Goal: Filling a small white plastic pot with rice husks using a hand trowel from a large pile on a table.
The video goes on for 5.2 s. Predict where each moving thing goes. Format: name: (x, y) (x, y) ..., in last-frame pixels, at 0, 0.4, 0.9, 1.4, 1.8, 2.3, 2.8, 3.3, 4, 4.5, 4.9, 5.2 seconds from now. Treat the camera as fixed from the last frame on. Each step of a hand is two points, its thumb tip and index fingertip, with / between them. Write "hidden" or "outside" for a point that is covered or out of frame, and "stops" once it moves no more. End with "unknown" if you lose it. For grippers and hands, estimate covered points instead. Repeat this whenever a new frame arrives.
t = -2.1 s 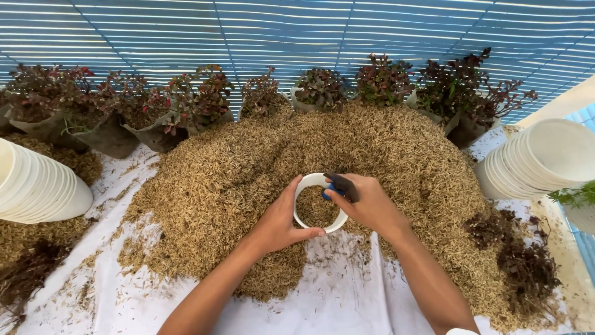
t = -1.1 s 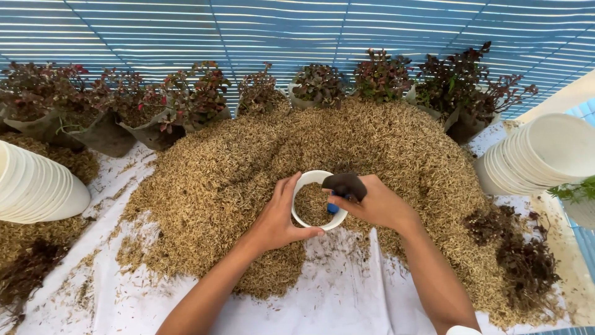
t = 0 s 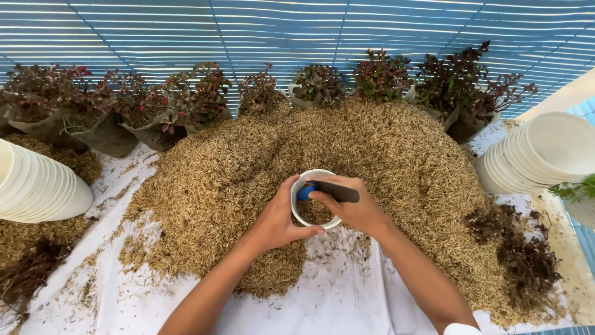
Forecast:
black trowel with blue handle: (325, 191) (342, 183) (339, 189) (337, 200) (334, 191) (345, 178) (343, 187) (331, 193) (326, 202) (341, 189) (343, 185) (340, 183)
right hand: (307, 194)/(302, 183) (329, 187)/(324, 180) (325, 191)/(321, 184) (328, 204)/(323, 198) (321, 198)/(315, 195) (325, 177)/(323, 176) (332, 191)/(331, 189) (319, 193)/(313, 185) (315, 204)/(312, 202) (330, 193)/(330, 193) (330, 185)/(329, 182) (326, 181)/(322, 174)

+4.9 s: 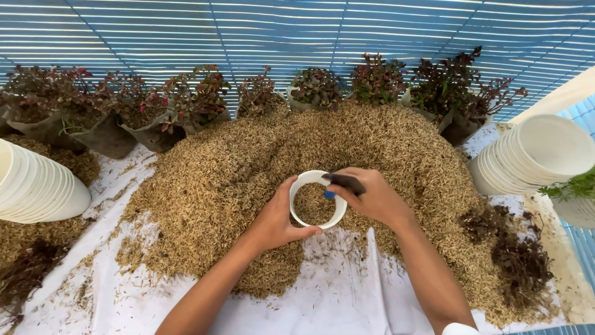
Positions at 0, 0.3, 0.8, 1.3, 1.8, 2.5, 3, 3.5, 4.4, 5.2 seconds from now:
black trowel with blue handle: (340, 185) (338, 183) (330, 190) (339, 187) (339, 197) (321, 199) (322, 190) (327, 186) (341, 192) (328, 187)
right hand: (328, 185)/(327, 182) (324, 182)/(320, 174) (316, 186)/(312, 177) (328, 187)/(325, 180) (327, 203)/(324, 199) (309, 202)/(303, 201) (309, 192)/(305, 195) (315, 186)/(311, 175) (334, 198)/(333, 197) (315, 195)/(320, 196)

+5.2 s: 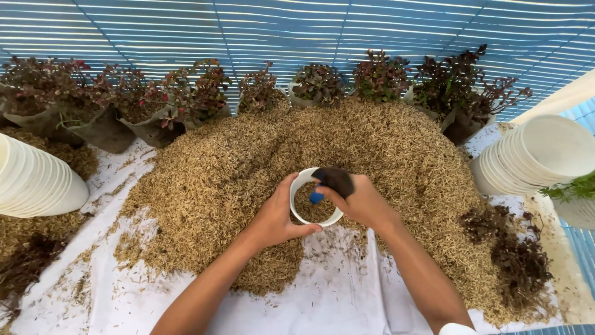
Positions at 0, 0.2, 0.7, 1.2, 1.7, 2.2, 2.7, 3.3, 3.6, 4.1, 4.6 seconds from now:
black trowel with blue handle: (330, 185) (334, 182) (329, 187) (323, 193) (323, 189) (333, 182) (320, 191) (320, 190) (325, 178) (375, 191) (359, 194)
right hand: (317, 192)/(322, 193) (320, 187)/(324, 185) (320, 190)/(314, 183) (314, 194)/(308, 189) (314, 190)/(315, 192) (322, 182)/(319, 179) (311, 190)/(307, 189) (309, 189)/(307, 189) (313, 183)/(324, 187) (369, 196)/(378, 218) (357, 197)/(364, 216)

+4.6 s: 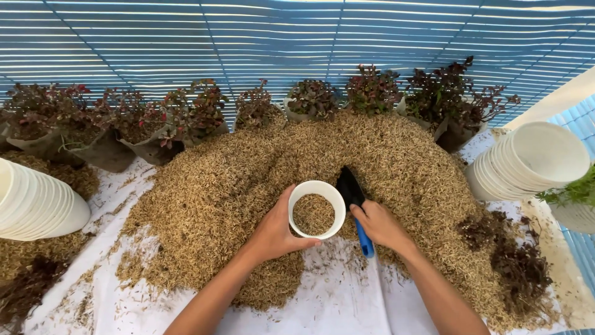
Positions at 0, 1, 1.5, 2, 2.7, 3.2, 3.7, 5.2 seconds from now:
black trowel with blue handle: (355, 206) (355, 194) (355, 198) (348, 207) (341, 185) (345, 190) (343, 191) (346, 198)
right hand: (354, 208)/(360, 227) (354, 191)/(351, 205) (358, 198)/(360, 220) (351, 206)/(353, 226) (320, 190)/(323, 193) (321, 193)/(320, 188) (328, 194)/(330, 196) (328, 201)/(330, 194)

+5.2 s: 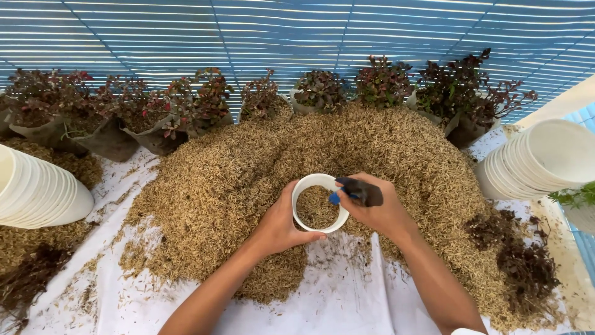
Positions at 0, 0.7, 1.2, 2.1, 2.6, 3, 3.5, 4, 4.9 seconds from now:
black trowel with blue handle: (353, 194) (333, 203) (350, 192) (342, 190) (343, 188) (345, 192) (340, 191) (339, 199) (339, 198)
right hand: (336, 196)/(337, 189) (314, 207)/(313, 202) (329, 197)/(331, 200) (331, 193)/(333, 185) (330, 196)/(336, 193) (326, 193)/(324, 185) (324, 195)/(326, 185) (322, 202)/(322, 201) (324, 194)/(320, 185)

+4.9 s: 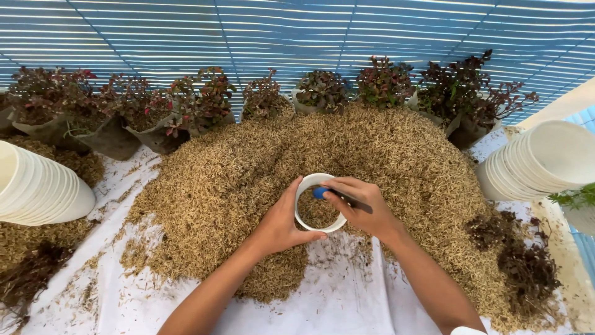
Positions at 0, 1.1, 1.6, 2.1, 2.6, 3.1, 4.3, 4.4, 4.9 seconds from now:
black trowel with blue handle: (340, 197) (370, 179) (370, 190) (358, 186) (351, 182) (350, 179) (358, 203) (358, 203) (355, 167)
right hand: (325, 193)/(322, 184) (371, 185)/(378, 201) (372, 187)/(381, 208) (358, 178)/(365, 201) (349, 172)/(349, 188) (350, 168)/(346, 185) (356, 197)/(378, 223) (357, 196)/(377, 222) (354, 179)/(349, 191)

